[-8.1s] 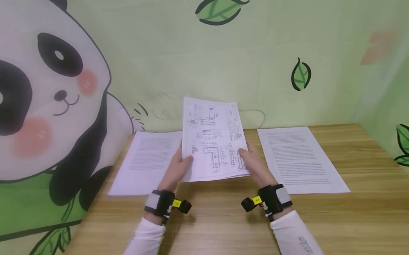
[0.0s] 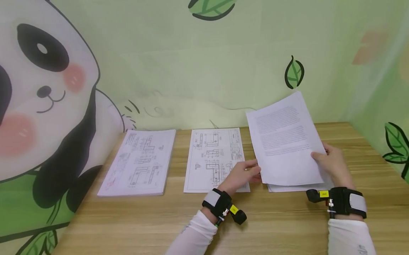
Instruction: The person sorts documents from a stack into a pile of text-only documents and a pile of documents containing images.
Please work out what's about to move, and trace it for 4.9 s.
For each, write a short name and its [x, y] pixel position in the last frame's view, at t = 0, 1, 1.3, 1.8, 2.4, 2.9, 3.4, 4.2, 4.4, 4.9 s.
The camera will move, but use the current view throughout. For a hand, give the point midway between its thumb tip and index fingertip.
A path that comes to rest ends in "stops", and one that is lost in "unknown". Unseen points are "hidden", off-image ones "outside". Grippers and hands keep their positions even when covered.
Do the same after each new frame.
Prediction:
partial-page text document: [285, 141] [289, 155] stops
technical drawing document with red stamp: [141, 161] [141, 161] [141, 161] [141, 161] [141, 161] [141, 161] [141, 161] [143, 160] [144, 161] [151, 160]
left hand: [254, 161] [261, 168] [261, 168] [235, 150] [180, 145] [138, 152] [124, 164] [127, 170] [129, 170] [136, 170]
right hand: [303, 146] [309, 154] [301, 154] [278, 140] [238, 133] [206, 139] [184, 154] [168, 166] stops

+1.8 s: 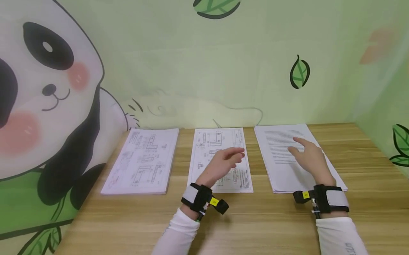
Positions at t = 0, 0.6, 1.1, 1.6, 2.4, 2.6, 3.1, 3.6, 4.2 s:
technical drawing document with red stamp: [144, 159] [144, 159] [144, 159] [144, 159] [146, 159] [147, 159] [154, 159] [157, 159] [163, 145]
left hand: [238, 150] [183, 145] [141, 151] [128, 162] [130, 169] [132, 168] [139, 168] [144, 167] [141, 154]
right hand: [282, 141] [242, 133] [209, 139] [187, 154] [171, 165] [169, 166] [171, 165] [177, 165] [187, 156]

